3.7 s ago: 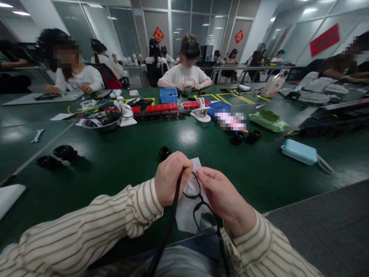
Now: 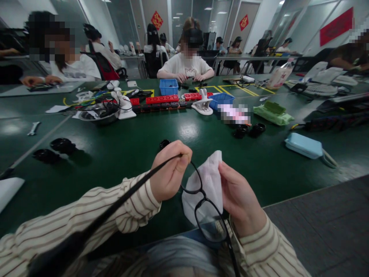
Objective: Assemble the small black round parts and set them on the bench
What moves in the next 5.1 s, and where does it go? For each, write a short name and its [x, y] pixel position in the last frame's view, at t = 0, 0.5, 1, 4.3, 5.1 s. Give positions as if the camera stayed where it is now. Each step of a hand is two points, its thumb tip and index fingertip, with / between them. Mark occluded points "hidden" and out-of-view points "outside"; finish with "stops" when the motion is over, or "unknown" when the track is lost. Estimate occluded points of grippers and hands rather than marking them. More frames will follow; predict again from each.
white cleaning wipe: [204, 189] [197, 181] [218, 195] hidden hidden
right hand: [215, 163]/[205, 166] [200, 170]/[193, 159] [223, 161]/[207, 154] unknown

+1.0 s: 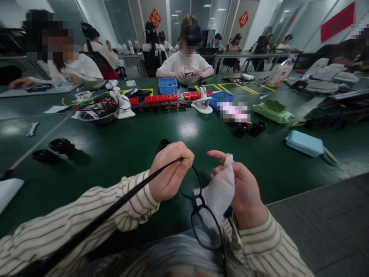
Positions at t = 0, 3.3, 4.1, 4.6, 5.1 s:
black-framed eyeglasses: [199, 201] [204, 196] [204, 196] [204, 197] [200, 188]
white cleaning wipe: [218, 194] hidden hidden [192, 198] [209, 197]
left hand: [189, 160]/[190, 171] [190, 159]/[191, 168] [189, 159]/[192, 168] [190, 160]/[192, 167] [186, 153]/[188, 163]

